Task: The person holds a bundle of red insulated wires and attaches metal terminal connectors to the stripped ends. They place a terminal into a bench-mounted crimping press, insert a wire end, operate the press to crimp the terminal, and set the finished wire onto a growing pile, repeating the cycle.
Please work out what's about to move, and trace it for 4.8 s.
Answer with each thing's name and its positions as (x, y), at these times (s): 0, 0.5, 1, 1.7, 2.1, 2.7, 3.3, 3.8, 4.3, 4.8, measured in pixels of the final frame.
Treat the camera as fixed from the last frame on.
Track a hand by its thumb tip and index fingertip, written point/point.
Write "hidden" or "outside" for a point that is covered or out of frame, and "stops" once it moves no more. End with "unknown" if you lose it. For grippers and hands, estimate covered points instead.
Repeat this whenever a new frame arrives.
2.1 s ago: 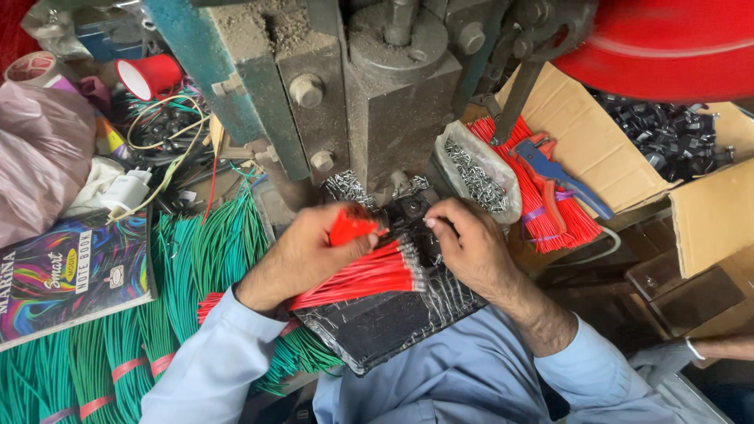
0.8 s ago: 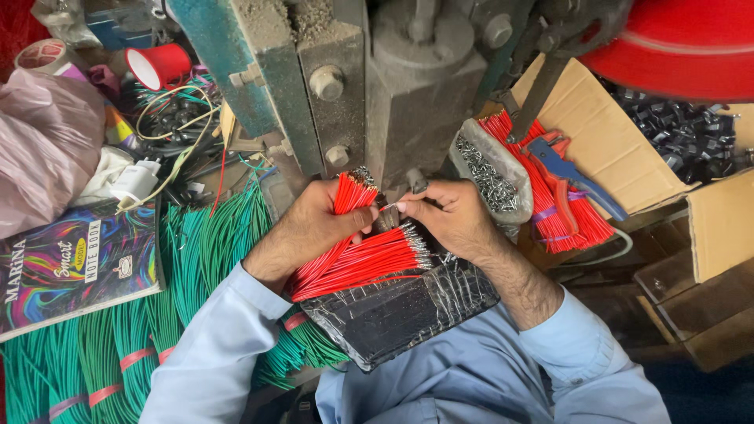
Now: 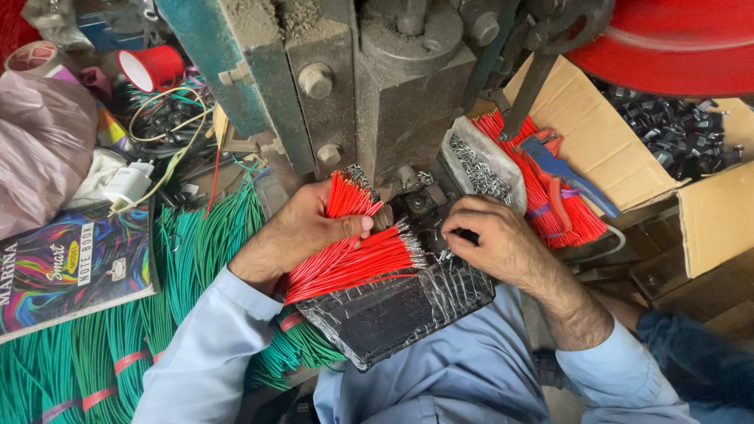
right hand: (449, 239)/(449, 231) (441, 213)/(440, 205) (403, 204)/(398, 195) (397, 205)/(394, 201) (425, 214)/(416, 206) (449, 210)/(445, 204) (394, 205)/(392, 205) (396, 205)/(394, 203) (412, 223)/(405, 219) (439, 253)/(439, 243)

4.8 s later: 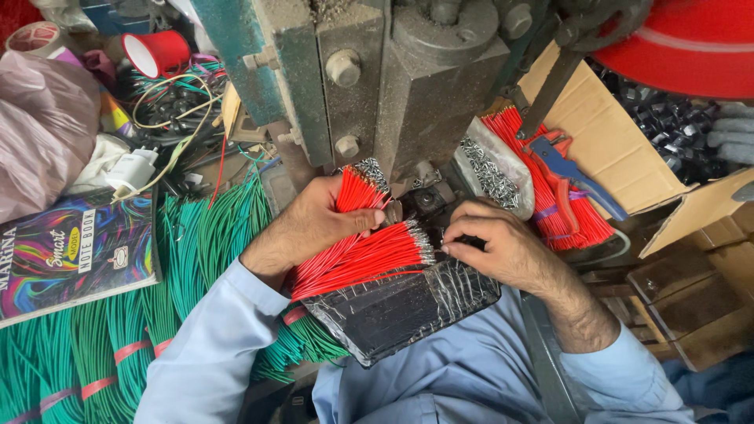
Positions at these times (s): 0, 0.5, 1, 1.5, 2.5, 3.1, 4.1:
right hand: (450, 251)/(452, 240) (436, 208)/(428, 200) (405, 201)/(405, 199) (407, 202)/(405, 199) (446, 241)/(445, 233) (414, 200)/(411, 194) (445, 220)/(434, 212)

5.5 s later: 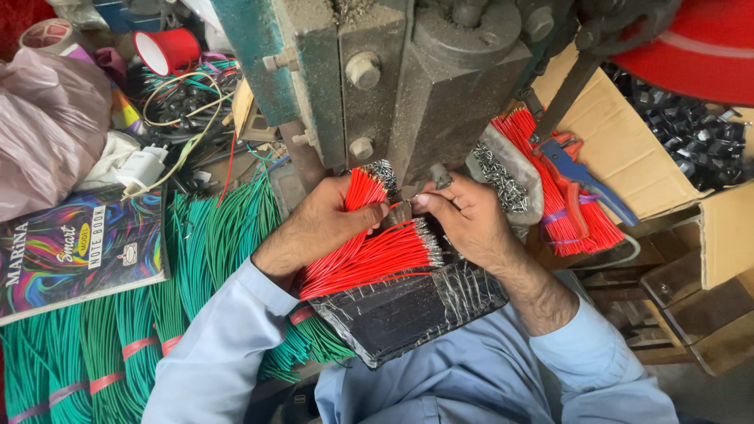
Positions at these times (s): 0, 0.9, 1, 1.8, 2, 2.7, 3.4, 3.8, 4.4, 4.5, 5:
left hand: (384, 210)/(382, 212) (392, 225)/(389, 217) (389, 215)/(387, 217) (382, 212)/(381, 215) (384, 211)/(383, 212) (388, 215)/(389, 215) (384, 212)/(383, 213) (389, 213)/(384, 213) stops
right hand: (424, 200)/(420, 198) (453, 228)/(447, 219) (455, 247)/(453, 234) (418, 203)/(417, 203) (418, 203)/(416, 201) (462, 246)/(463, 234) (418, 203)/(417, 201) (420, 202)/(418, 198) (471, 243)/(469, 237) (469, 242)/(471, 236) (445, 199)/(436, 197)

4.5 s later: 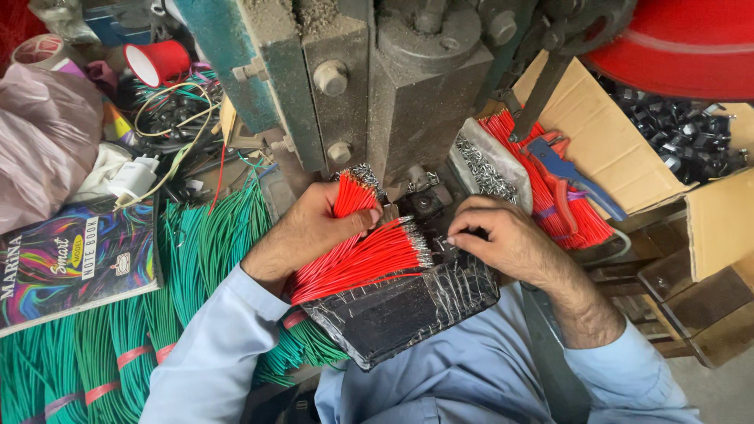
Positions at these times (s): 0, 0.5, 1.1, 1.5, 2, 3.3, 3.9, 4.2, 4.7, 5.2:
right hand: (454, 242)/(456, 235) (428, 199)/(420, 198) (403, 204)/(401, 201) (406, 210)/(400, 202) (452, 241)/(453, 233) (426, 197)/(423, 193) (402, 203)/(402, 202) (404, 205)/(402, 204) (455, 238)/(451, 225) (453, 234)/(453, 227)

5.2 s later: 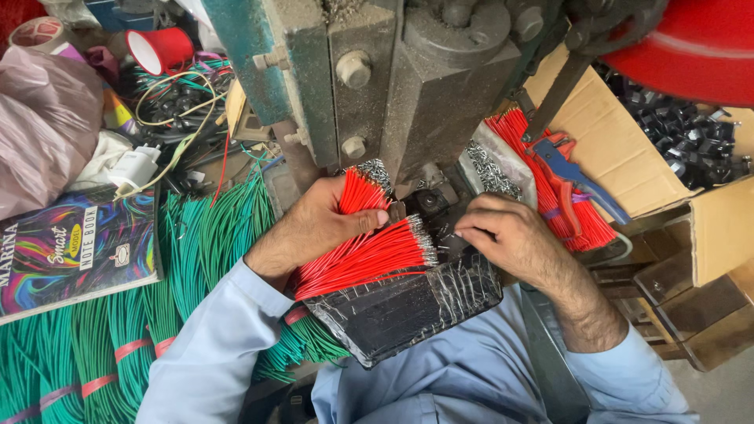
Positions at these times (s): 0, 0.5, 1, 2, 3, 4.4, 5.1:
right hand: (462, 233)/(462, 226) (463, 238)/(465, 229) (442, 208)/(439, 198) (410, 203)/(410, 197) (464, 222)/(453, 213) (413, 203)/(408, 199) (444, 233)/(442, 225)

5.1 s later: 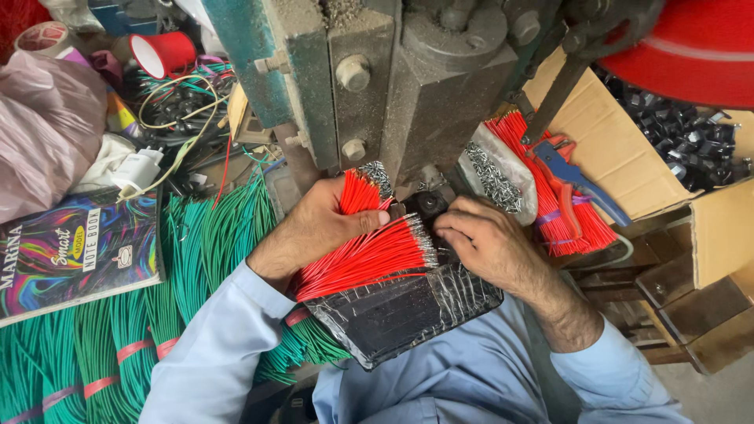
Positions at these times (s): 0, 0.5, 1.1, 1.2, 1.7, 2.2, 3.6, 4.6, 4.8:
bundle of red insulated wires: (358, 197) (356, 195) (358, 193) (358, 193) (361, 196) (357, 194) (360, 195) (372, 206) (371, 205)
left hand: (386, 216)/(378, 212) (376, 212)/(374, 214) (383, 209)/(381, 212) (384, 209)/(384, 210) (389, 213)/(385, 215) (382, 210)/(379, 212) (381, 211)/(379, 212) (391, 230)/(390, 219) (392, 227)/(394, 216)
right hand: (444, 234)/(442, 227) (418, 203)/(415, 195) (412, 205)/(411, 203) (413, 206)/(410, 201) (447, 242)/(446, 233) (418, 205)/(415, 199) (412, 204)/(413, 201) (496, 191)/(480, 166) (495, 182)/(486, 173)

